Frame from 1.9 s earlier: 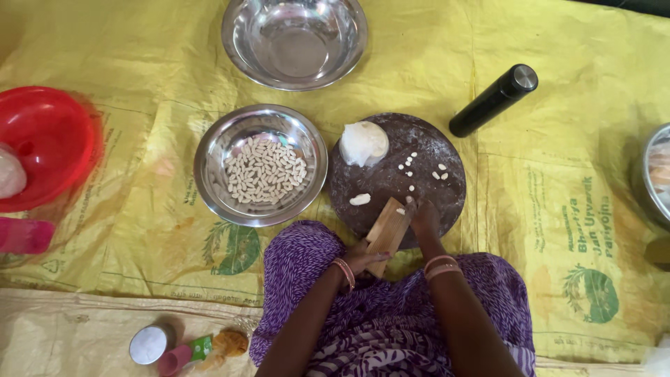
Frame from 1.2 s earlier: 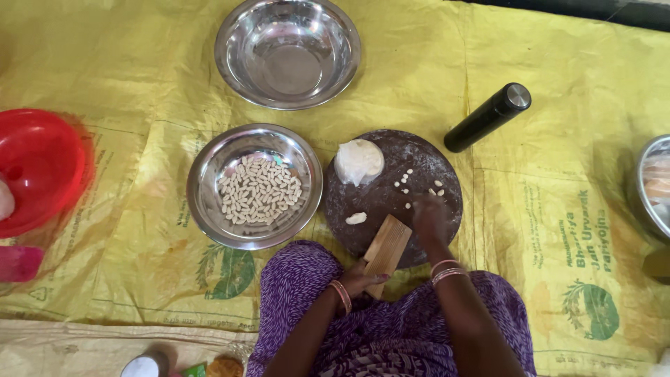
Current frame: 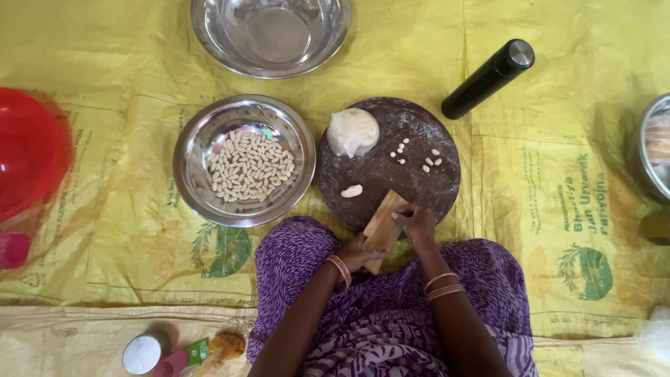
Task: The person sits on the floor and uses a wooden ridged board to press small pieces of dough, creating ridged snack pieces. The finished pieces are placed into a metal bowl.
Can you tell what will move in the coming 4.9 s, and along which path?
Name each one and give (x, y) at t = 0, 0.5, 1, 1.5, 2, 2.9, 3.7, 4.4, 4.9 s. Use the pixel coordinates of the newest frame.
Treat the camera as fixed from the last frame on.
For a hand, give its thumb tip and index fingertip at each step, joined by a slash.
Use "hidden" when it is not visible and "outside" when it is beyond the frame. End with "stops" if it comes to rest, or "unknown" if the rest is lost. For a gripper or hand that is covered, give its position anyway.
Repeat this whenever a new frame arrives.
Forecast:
small dough piece: (396, 216) (396, 216) (395, 210) (397, 206) (400, 200) hidden (432, 179) stops
small dough piece: (402, 161) (402, 161) (402, 161) (402, 161) (402, 161) (402, 161) (401, 215) (393, 220) (393, 217)
right hand: (392, 215)/(399, 211) (393, 216)/(407, 200) (395, 209)/(405, 203) (399, 200)/(405, 200) (410, 196)/(414, 192) (424, 181)/(427, 175) (400, 214)/(403, 209) (390, 222)/(406, 206) (391, 220)/(404, 207)

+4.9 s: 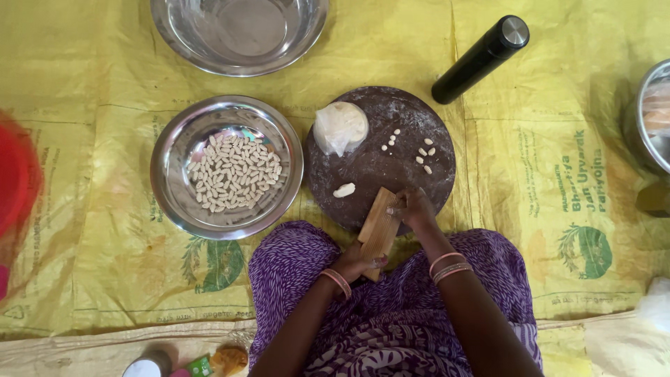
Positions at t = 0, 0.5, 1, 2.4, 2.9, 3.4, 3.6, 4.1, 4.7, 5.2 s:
small dough piece: (389, 210) (393, 203) (394, 198) (427, 160) stops
small dough piece: (384, 148) (384, 148) (384, 148) (394, 161) (401, 203) (392, 213) (391, 215) (387, 213) (388, 204) (389, 198)
right hand: (388, 214)/(400, 198) (392, 200)/(400, 196) (399, 192)/(404, 193) (391, 174)/(388, 171) (403, 203)/(403, 199) (390, 215)/(391, 207) (389, 217)/(391, 210) (383, 217)/(393, 193) (386, 202)/(395, 194) (390, 189)/(396, 186)

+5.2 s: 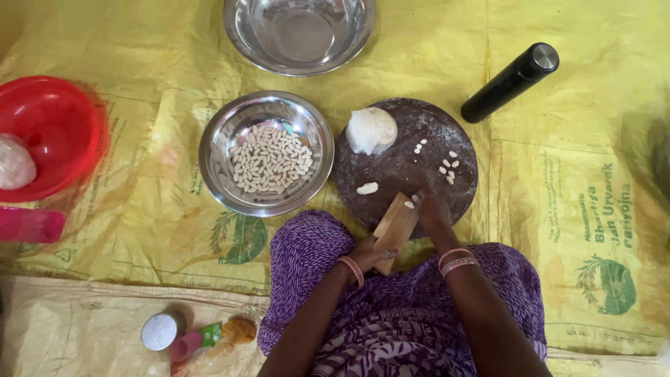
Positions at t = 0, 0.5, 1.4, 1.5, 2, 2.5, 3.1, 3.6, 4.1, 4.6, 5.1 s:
wooden ridged board: (393, 231) (391, 231) (391, 235) (391, 234) (390, 226) (393, 228) (391, 228) (389, 228) (390, 230) (390, 233) (382, 213)
small dough piece: (408, 204) (409, 190) (412, 142) (412, 142) (419, 145) (426, 148) stops
small dough piece: (417, 151) (417, 151) (417, 151) (417, 151) (421, 170) (409, 209) (403, 216) (401, 215) (405, 206) (411, 194) (416, 178)
right hand: (411, 195)/(416, 194) (416, 193)/(415, 189) (421, 168)/(419, 163) (415, 162)/(416, 156) (415, 172)/(418, 169) (407, 211)/(410, 207) (402, 211)/(414, 198) (400, 214)/(410, 199) (405, 202)/(411, 203) (414, 199)/(416, 200) (411, 195)/(406, 182)

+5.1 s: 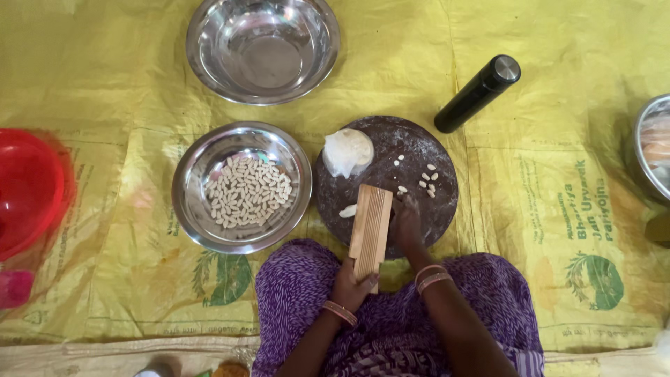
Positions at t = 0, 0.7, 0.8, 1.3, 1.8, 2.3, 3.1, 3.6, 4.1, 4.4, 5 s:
wooden ridged board: (370, 235) (371, 243) (373, 242) (375, 242) (376, 243) (379, 243) (377, 243) (375, 244) (375, 243) (383, 240) (387, 244)
small dough piece: (400, 194) (410, 184) (411, 183) (419, 176) stops
small dough piece: (397, 162) (396, 160) (396, 160) (391, 219) (386, 224) (389, 227) (388, 218) (387, 212) (386, 211) (408, 187) (416, 172)
left hand: (376, 274)/(366, 254) (378, 278)/(365, 250) (380, 276)/(369, 250) (382, 265)/(373, 251) (383, 265)/(373, 253) (387, 265)/(374, 253) (387, 264)/(370, 247) (384, 263)/(373, 249) (384, 263)/(374, 249) (389, 271)/(378, 249) (390, 272)/(380, 250)
right hand: (397, 211)/(391, 198) (385, 172)/(387, 172) (383, 173)/(384, 171) (390, 221)/(392, 218) (385, 224)/(387, 219) (386, 229)/(397, 199) (386, 217)/(393, 206) (390, 208)/(390, 204) (385, 212)/(392, 206) (407, 187)/(411, 184) (410, 157)/(405, 153)

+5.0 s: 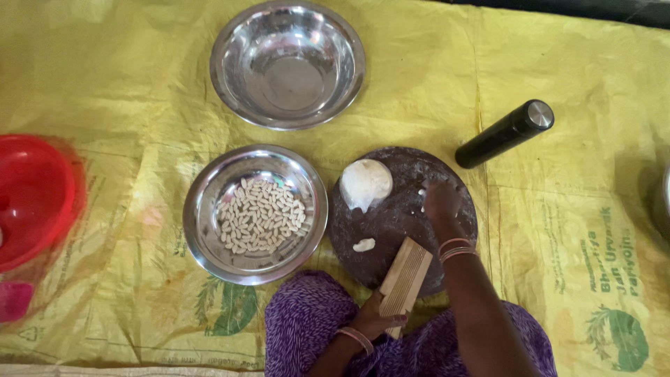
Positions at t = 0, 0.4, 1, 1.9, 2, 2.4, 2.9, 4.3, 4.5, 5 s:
wooden ridged board: (403, 284) (398, 283) (400, 291) (401, 287) (402, 287) (402, 286) (402, 287) (406, 289) (410, 284) (394, 265)
small dough piece: (422, 192) (418, 224) (413, 273) (412, 269) (412, 269) (411, 265) (412, 258) (432, 252) (443, 249) hidden
left hand: (406, 317)/(395, 289) (403, 311)/(395, 286) (408, 314)/(392, 294) (412, 318)/(398, 296) (411, 317)/(398, 298) (412, 313)/(398, 294) (408, 316)/(397, 294) (407, 328)/(393, 290) (407, 319)/(396, 289) (403, 305)/(372, 282)
right hand: (430, 192)/(425, 188) (415, 224)/(417, 221) (410, 272)/(413, 265) (410, 271)/(421, 257) (409, 272)/(424, 252) (409, 266)/(428, 243) (416, 255)/(435, 229) (434, 250)/(427, 249) (440, 246)/(435, 244) (447, 248)/(446, 244)

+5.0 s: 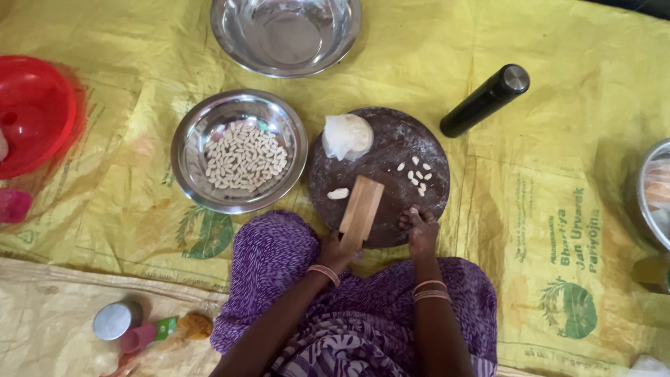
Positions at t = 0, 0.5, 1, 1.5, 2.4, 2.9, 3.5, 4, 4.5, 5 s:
short dough strip: (338, 194) (338, 194) (338, 194) (338, 194) (360, 198) (363, 225) (356, 228) (354, 229) (355, 230) (357, 223)
left hand: (362, 251)/(338, 229) (297, 235)/(283, 214) (300, 227)/(293, 221) (301, 224)/(294, 220) (315, 228)/(309, 224) (361, 232)/(364, 218) (348, 215)/(354, 218) (360, 232)/(362, 227) (362, 238)/(364, 227) (358, 225)/(357, 210)
right hand: (413, 209)/(413, 206) (424, 206)/(426, 201) (429, 195)/(438, 180) (426, 186)/(438, 176) (360, 203)/(362, 195) (367, 234)/(369, 227) (361, 235)/(363, 226) (365, 233)/(366, 229) (369, 233)/(368, 230) (367, 237)/(366, 223)

